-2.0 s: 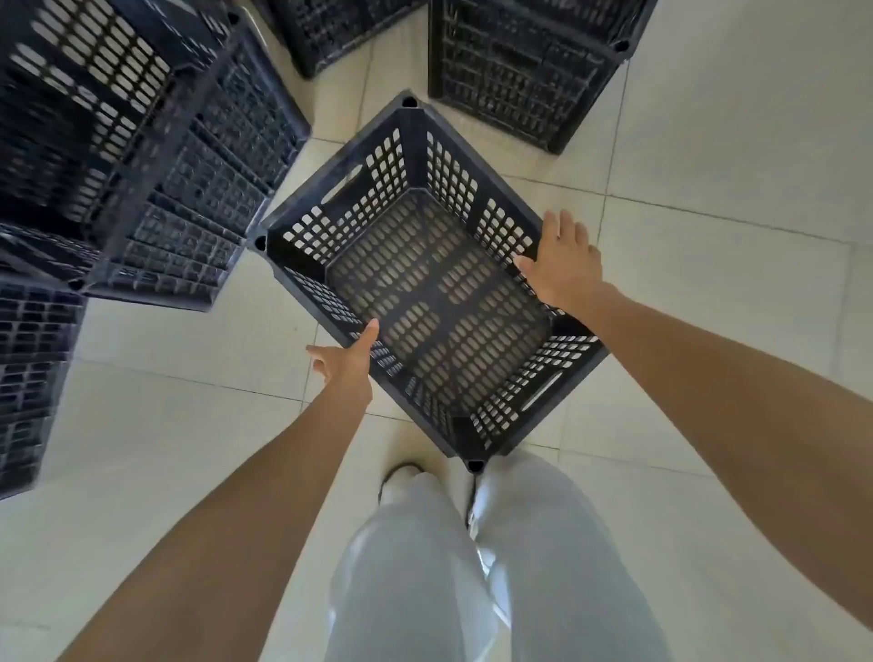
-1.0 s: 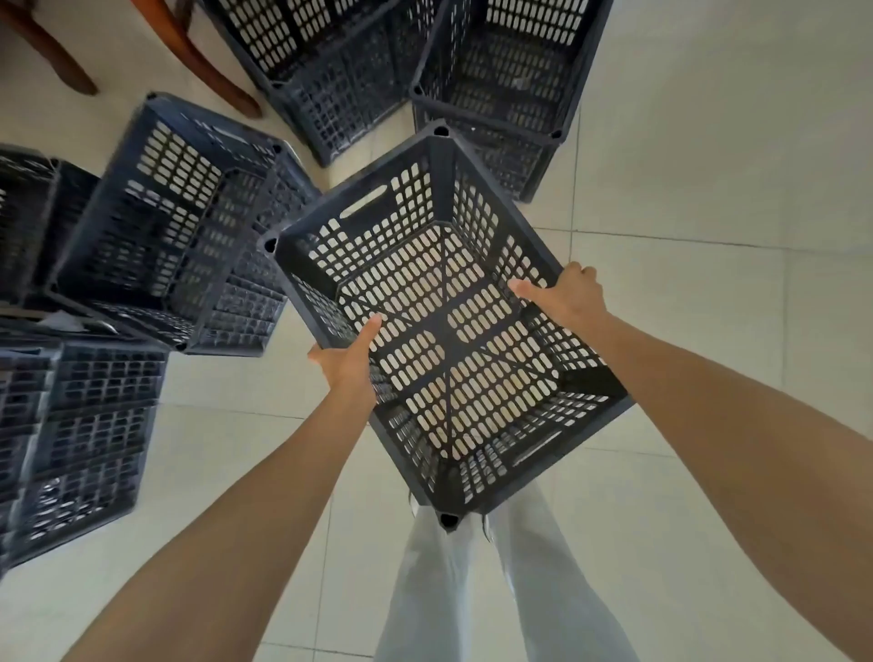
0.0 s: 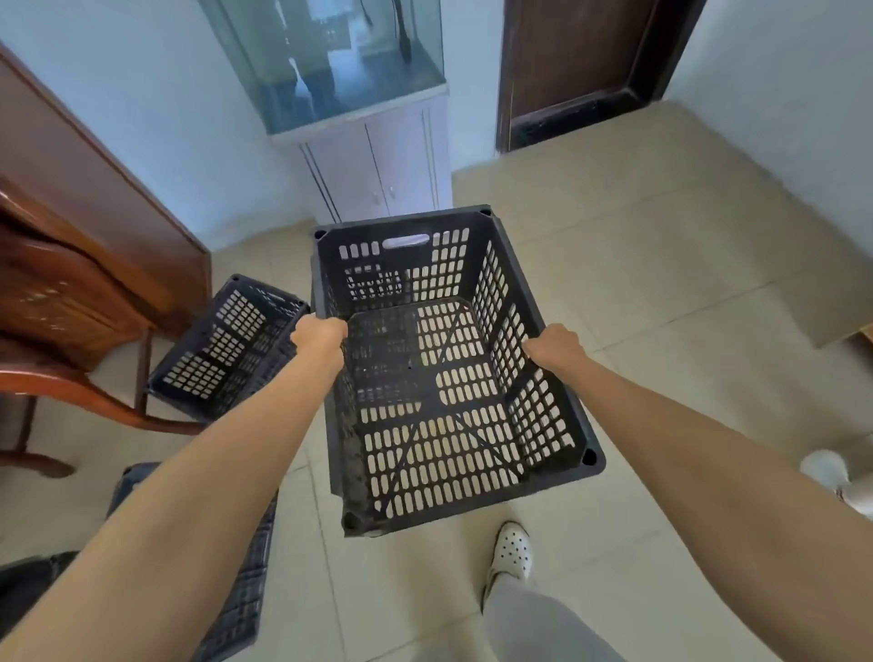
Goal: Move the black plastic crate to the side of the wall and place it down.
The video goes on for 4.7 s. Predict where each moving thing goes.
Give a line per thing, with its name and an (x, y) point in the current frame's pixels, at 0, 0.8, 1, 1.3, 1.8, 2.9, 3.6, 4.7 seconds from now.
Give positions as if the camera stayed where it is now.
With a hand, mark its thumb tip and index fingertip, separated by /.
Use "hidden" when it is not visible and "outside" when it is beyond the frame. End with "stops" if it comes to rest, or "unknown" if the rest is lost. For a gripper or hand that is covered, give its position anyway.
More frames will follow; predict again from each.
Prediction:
black plastic crate: (447, 371) (534, 233) (565, 210) (613, 168) (683, 132) (757, 176) (762, 207) (744, 229)
left hand: (342, 337)/(328, 326) (493, 104)/(485, 104) (541, 72)/(532, 71) (607, 28)/(594, 26) outside (863, 36)/outside (865, 100)/outside (835, 148)/(867, 146)
right hand: (528, 344)/(539, 344) (633, 149)/(636, 162) (671, 117)/(671, 132) (727, 62)/(727, 79) (803, 21)/(800, 38) (822, 91)/(812, 110) (795, 132)/(776, 142) (770, 165)/(754, 168)

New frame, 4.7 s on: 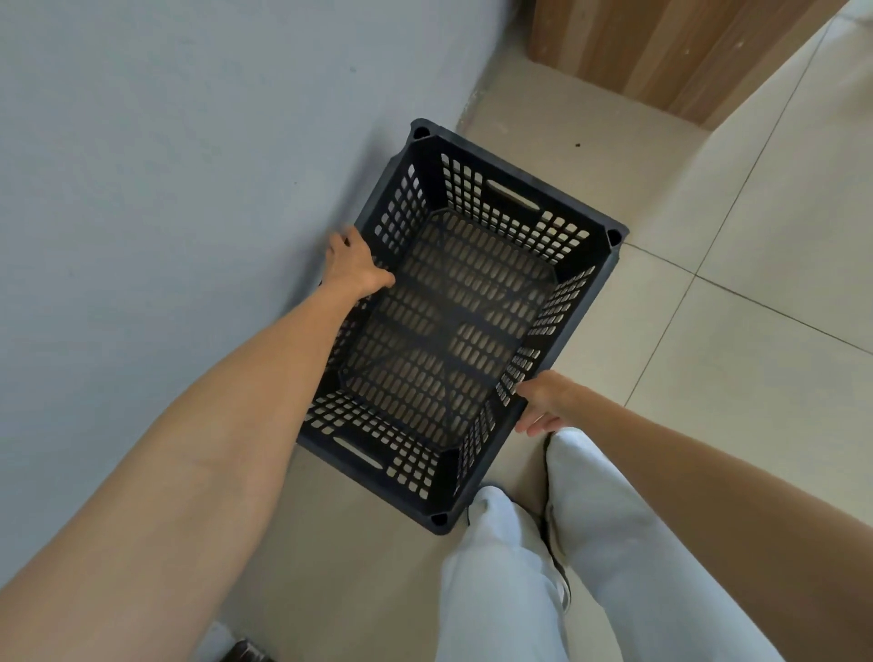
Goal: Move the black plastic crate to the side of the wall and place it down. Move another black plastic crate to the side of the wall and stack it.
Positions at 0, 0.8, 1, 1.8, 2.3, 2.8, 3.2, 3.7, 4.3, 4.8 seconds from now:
black plastic crate: (447, 325) (453, 347) stops
left hand: (392, 280)/(348, 223) (353, 197)/(360, 178) (336, 135)/(348, 148) unknown
right hand: (521, 383)/(521, 407) (571, 246)/(564, 268) (753, 195)/(733, 246) unknown

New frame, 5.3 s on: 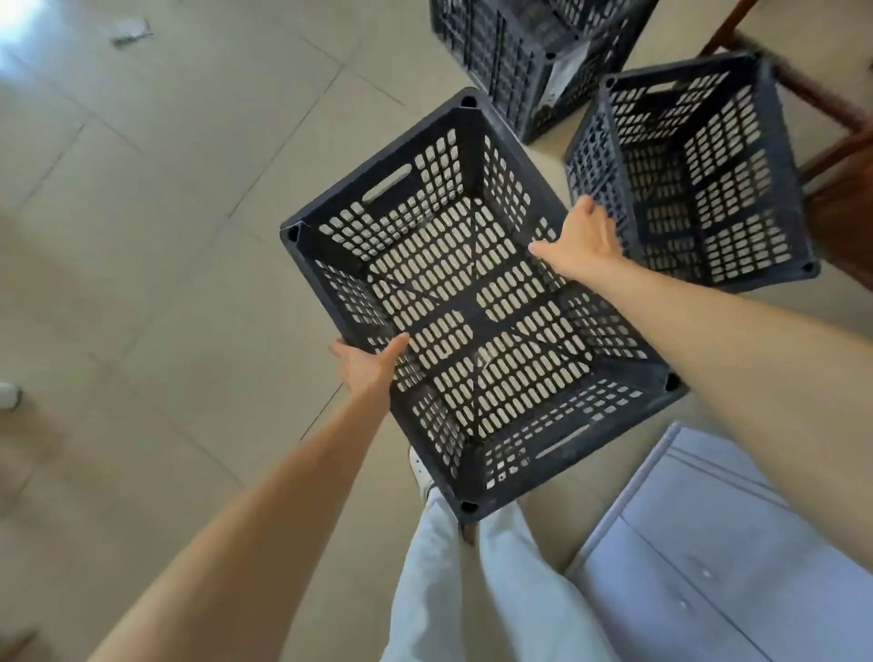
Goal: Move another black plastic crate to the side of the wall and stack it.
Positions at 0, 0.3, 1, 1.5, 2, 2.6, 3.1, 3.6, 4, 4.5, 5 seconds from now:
black plastic crate: (475, 306) (355, 329) outside outside outside outside outside outside outside outside outside
left hand: (407, 329)/(348, 337) (245, 367)/(185, 372) outside outside outside outside outside outside outside outside outside
right hand: (531, 243)/(586, 203) (405, 254)/(461, 196) (48, 572)/(111, 472) outside outside outside outside outside outside outside outside

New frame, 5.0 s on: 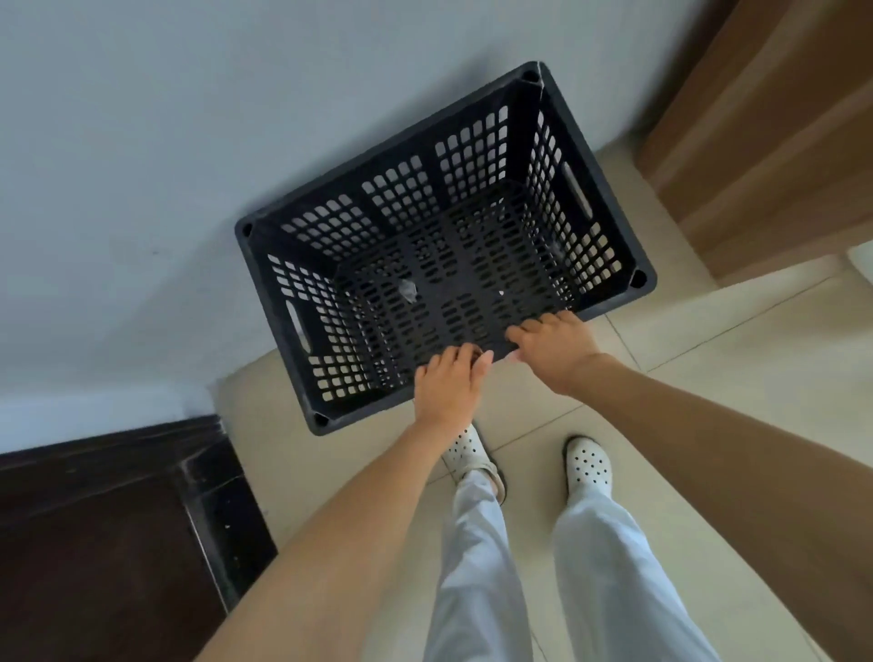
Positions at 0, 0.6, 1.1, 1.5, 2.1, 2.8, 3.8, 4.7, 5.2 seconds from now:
black plastic crate: (443, 257) (443, 252) (446, 250) (450, 240) (453, 244) (447, 249) (462, 254) (459, 245) (452, 261)
left hand: (485, 351)/(474, 359) (493, 353)/(484, 343) (480, 349)/(470, 329) (491, 343)/(482, 321) (509, 336)/(494, 335) (604, 273)/(575, 283) (394, 164)/(405, 110) (371, 186)/(348, 144) (314, 263)/(252, 233)
right hand: (511, 351)/(510, 330) (527, 343)/(525, 328) (550, 311)/(532, 301) (568, 301)/(540, 289) (545, 310)/(557, 294) (605, 181)/(596, 112) (477, 125)/(440, 84) (435, 159)/(388, 108) (308, 239)/(251, 211)

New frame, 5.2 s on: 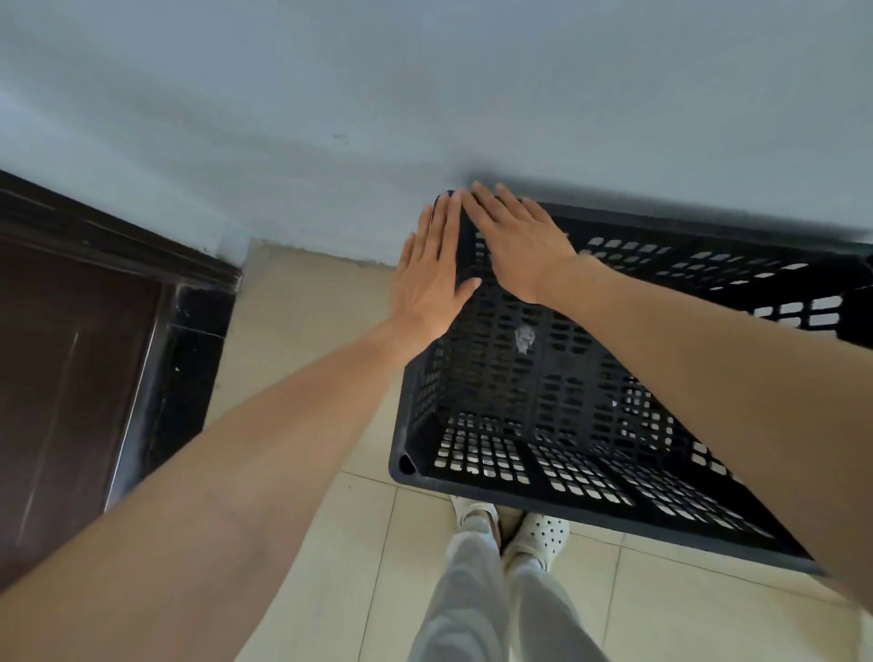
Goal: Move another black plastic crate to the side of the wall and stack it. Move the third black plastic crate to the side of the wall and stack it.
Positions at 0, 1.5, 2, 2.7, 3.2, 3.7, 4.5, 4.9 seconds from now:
black plastic crate: (600, 382) (596, 373) (613, 348) (631, 385) (631, 385) (631, 385) hidden hidden
left hand: (478, 279)/(448, 203) (426, 362)/(414, 323) (432, 337)/(414, 299) (542, 329)/(578, 285) outside unknown
right hand: (494, 255)/(468, 183) (396, 306)/(407, 280) (408, 292)/(413, 247) (798, 402)/(799, 361) outside unknown

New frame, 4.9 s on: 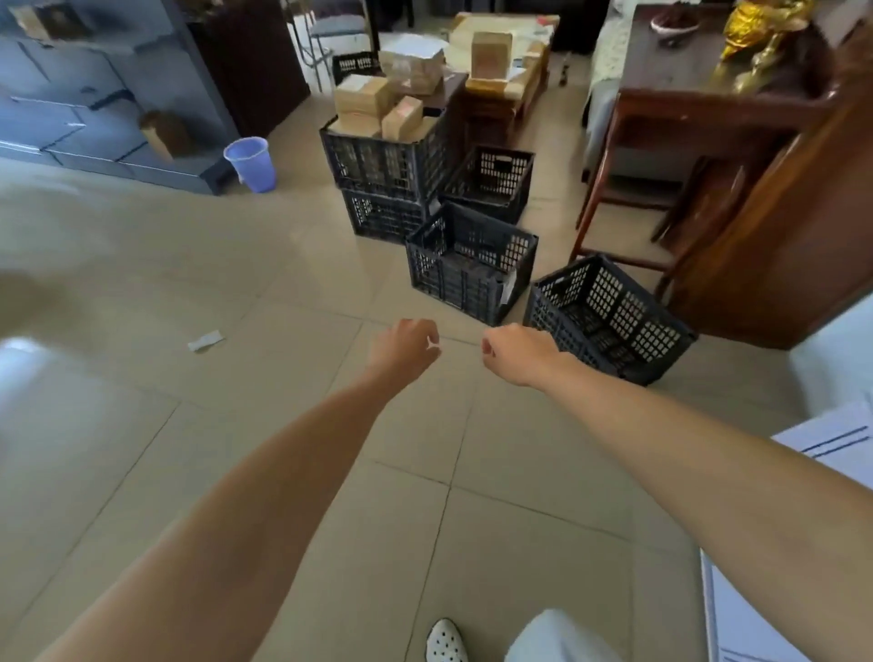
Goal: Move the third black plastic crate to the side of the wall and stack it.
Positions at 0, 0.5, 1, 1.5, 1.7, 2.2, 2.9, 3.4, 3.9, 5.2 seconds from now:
black plastic crate with white label: (471, 262) (471, 262) (471, 262) (471, 262) (471, 262) (471, 271) (461, 260) (396, 215) (336, 233) outside
left hand: (437, 348)/(435, 340) (491, 231)/(491, 228) (465, 176)/(462, 180) (467, 194)/(459, 195) (472, 217)/(459, 214) (462, 256)/(434, 251) (421, 221)/(418, 235) (345, 156)/(340, 178) (273, 160)/(280, 171) outside
right hand: (487, 347)/(487, 351) (536, 209)/(538, 213) (497, 163)/(501, 167) (499, 184)/(506, 190) (502, 199)/(512, 206) (498, 227)/(509, 223) (478, 198)/(490, 195) (418, 142)/(428, 146) (358, 141)/(360, 149) outside

